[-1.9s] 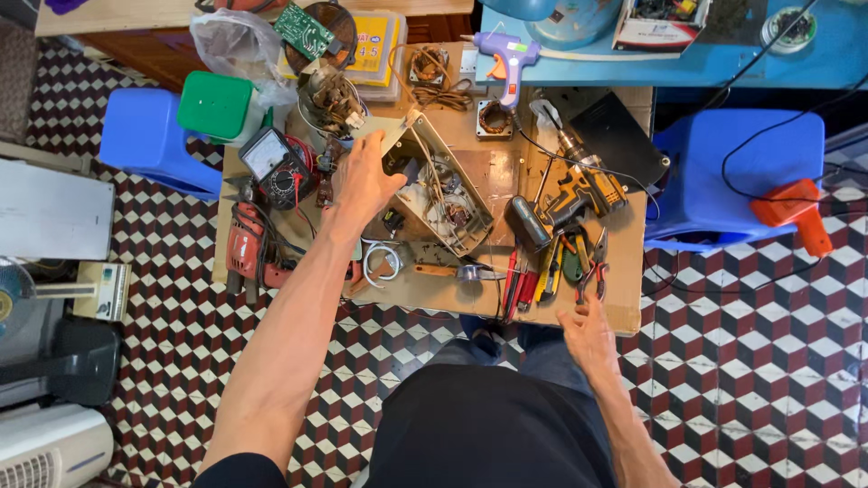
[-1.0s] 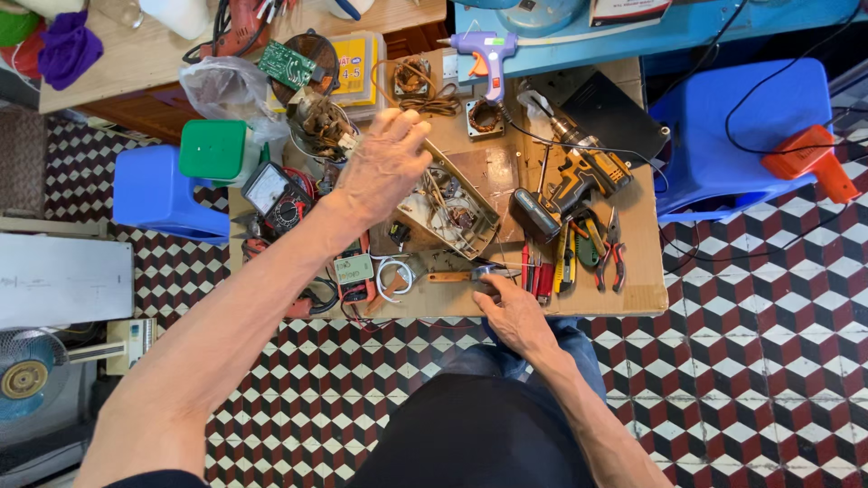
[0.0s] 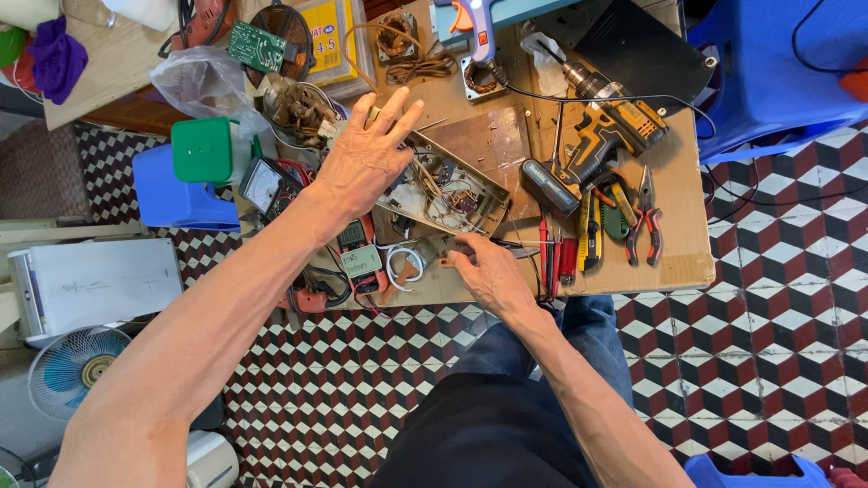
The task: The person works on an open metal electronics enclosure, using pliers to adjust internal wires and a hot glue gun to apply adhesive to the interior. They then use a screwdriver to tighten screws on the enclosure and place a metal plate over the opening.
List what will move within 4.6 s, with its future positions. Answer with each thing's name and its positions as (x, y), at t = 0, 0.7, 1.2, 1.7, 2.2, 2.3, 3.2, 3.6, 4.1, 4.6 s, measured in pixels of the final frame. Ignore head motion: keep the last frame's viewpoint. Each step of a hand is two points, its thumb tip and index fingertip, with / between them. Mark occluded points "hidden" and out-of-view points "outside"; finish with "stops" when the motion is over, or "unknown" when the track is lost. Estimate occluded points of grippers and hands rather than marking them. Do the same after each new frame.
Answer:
open beige electronics enclosure: (445, 187) (441, 185) (443, 173) (430, 165) (433, 169) (432, 169) (430, 179) (440, 181) (424, 180) (421, 181)
left hand: (382, 168)/(392, 162) (389, 166)/(394, 154) (394, 154)/(399, 144) (378, 144)/(356, 94) (398, 173)/(360, 128) (400, 173)/(360, 127) (393, 178)/(358, 131) (404, 180)/(369, 128) (394, 178)/(354, 125) (390, 179)/(353, 128)
right hand: (453, 254)/(460, 238) (443, 271)/(446, 252) (419, 243)/(416, 226) (422, 241)/(417, 226) (420, 241)/(410, 227) (433, 249)/(423, 225) (571, 307)/(572, 296) (554, 305)/(553, 295) (492, 292)/(496, 283) (504, 233)/(503, 230)

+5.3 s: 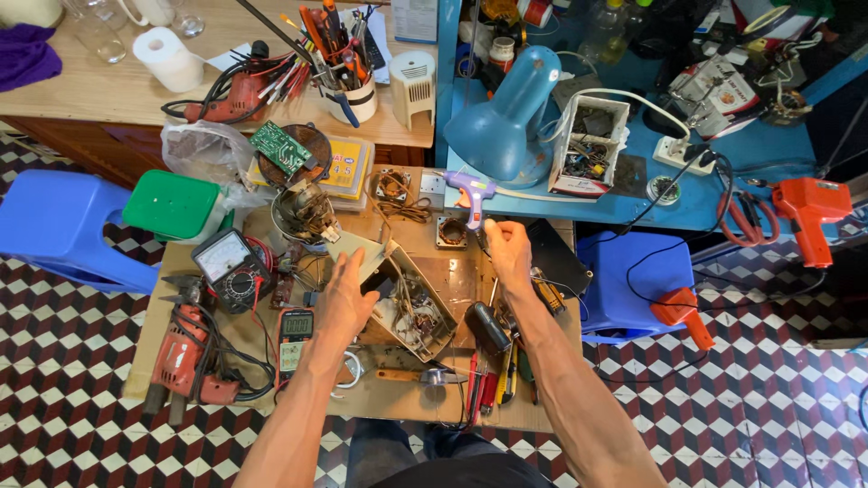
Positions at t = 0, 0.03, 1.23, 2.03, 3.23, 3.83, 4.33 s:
open beige electronics enclosure: (406, 302) (406, 302) (406, 290) (413, 261) stops
purple hot glue gun: (473, 187) (473, 187) (480, 310) (432, 293) (422, 284) stops
left hand: (376, 296)/(357, 248) (376, 296)/(356, 249) (376, 275)/(362, 230) (372, 250)/(370, 216) stops
right hand: (489, 224)/(496, 230) (487, 216)/(496, 224) (471, 338)/(469, 325) (420, 310)/(422, 308) (412, 299)/(418, 291) stops

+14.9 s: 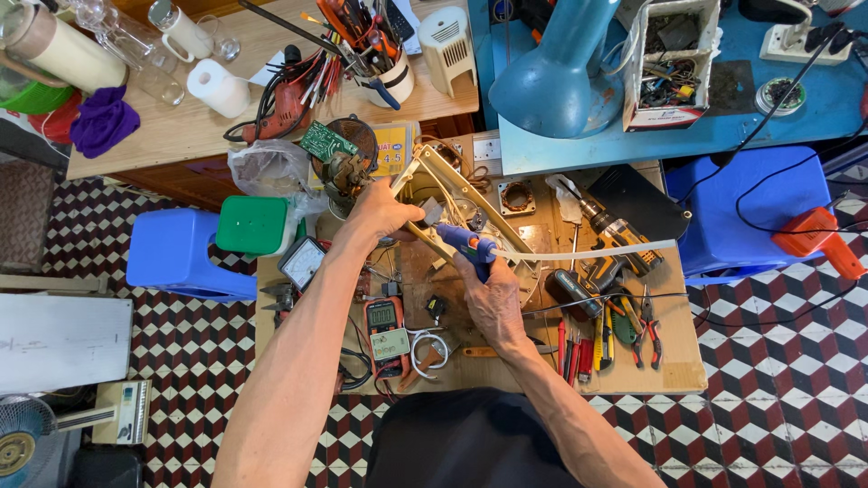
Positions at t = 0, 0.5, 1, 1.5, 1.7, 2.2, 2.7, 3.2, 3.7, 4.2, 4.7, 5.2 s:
open beige electronics enclosure: (461, 220) (460, 219) (456, 221) (458, 219) (457, 220) (460, 220) (456, 219) (468, 237) (467, 241) (468, 245) (471, 246) (476, 247)
purple hot glue gun: (469, 244) (467, 245) (463, 257) (475, 244) (472, 244) (472, 242) (497, 231) (688, 274) (605, 199) (523, 161) (534, 149) (534, 149)
left hand: (420, 215)/(408, 195) (420, 215)/(405, 194) (416, 218)/(404, 194) (419, 215)/(406, 192) (419, 216)/(409, 196) (422, 216)/(406, 194) (422, 216)/(406, 193) (424, 224)/(405, 193) (423, 229)/(403, 206) stops
right hand: (458, 258)/(462, 254) (457, 258)/(463, 245) (460, 269)/(473, 247) (465, 260)/(473, 257) (463, 257)/(472, 254) (463, 256)/(471, 256) (483, 244)/(489, 245) (696, 272)/(686, 276) (598, 220)/(590, 220) (537, 171)/(548, 161) (506, 222)/(493, 202) (578, 348)/(589, 348)

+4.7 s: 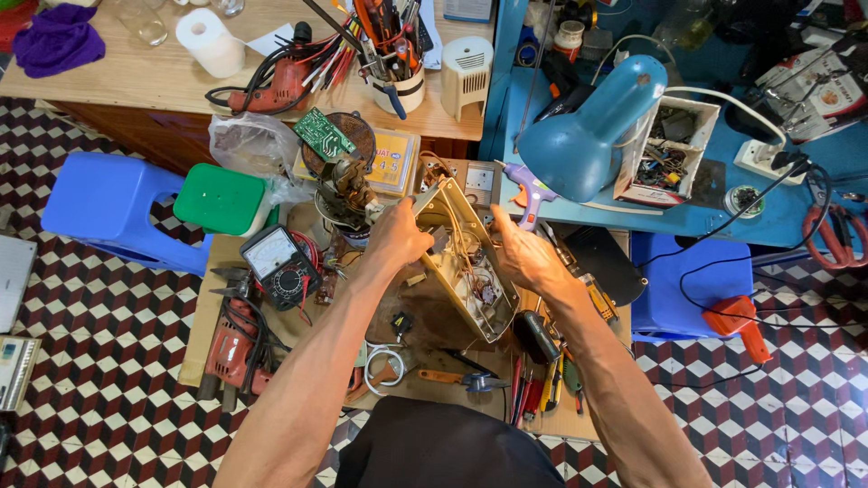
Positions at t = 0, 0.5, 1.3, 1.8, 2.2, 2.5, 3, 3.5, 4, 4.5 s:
open beige electronics enclosure: (464, 260) (468, 262) (477, 281) (477, 287) stops
left hand: (427, 238)/(410, 204) (426, 238)/(414, 207) (446, 272)/(429, 227) (443, 280)/(428, 233) (445, 281)/(428, 233) (445, 278)/(428, 230) (436, 270)/(421, 226) (440, 278)/(423, 232) stops
right hand: (505, 245)/(494, 222) (538, 372)/(546, 372) (562, 449)/(568, 434) (574, 475)/(576, 468) outside outside (633, 452)/(628, 441) (575, 398)/(567, 388) (552, 373)/(542, 365) (577, 367)/(567, 370)

